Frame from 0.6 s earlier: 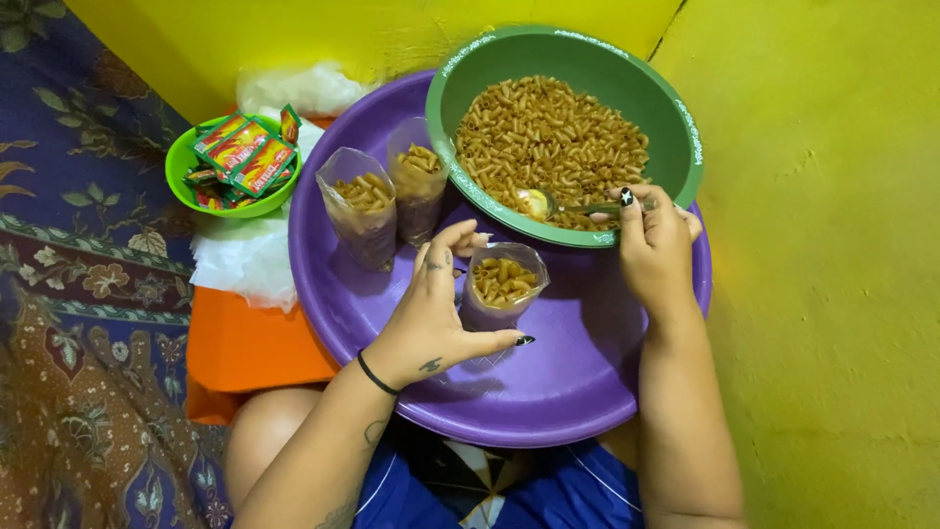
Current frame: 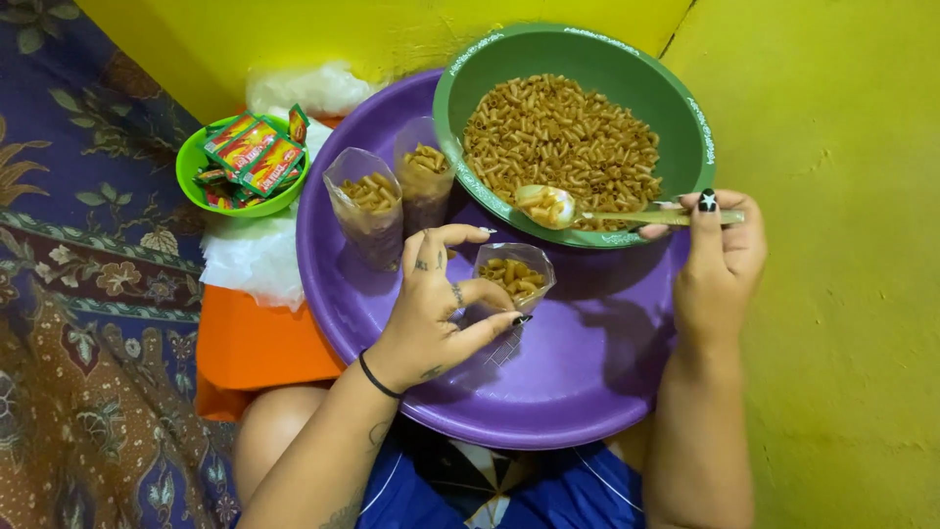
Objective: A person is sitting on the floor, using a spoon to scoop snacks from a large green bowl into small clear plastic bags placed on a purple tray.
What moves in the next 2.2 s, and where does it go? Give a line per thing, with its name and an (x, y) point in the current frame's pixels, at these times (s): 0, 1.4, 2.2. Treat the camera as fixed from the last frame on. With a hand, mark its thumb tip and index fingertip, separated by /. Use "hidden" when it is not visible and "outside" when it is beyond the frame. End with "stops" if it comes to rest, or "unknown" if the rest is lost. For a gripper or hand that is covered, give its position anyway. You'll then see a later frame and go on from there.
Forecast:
metal spoon: (620, 216) (573, 298) (587, 297)
left hand: (516, 318)/(507, 310) (512, 327)/(466, 229) (520, 325)/(470, 233)
right hand: (710, 199)/(697, 203) (579, 301)/(571, 302) (590, 310)/(586, 301)

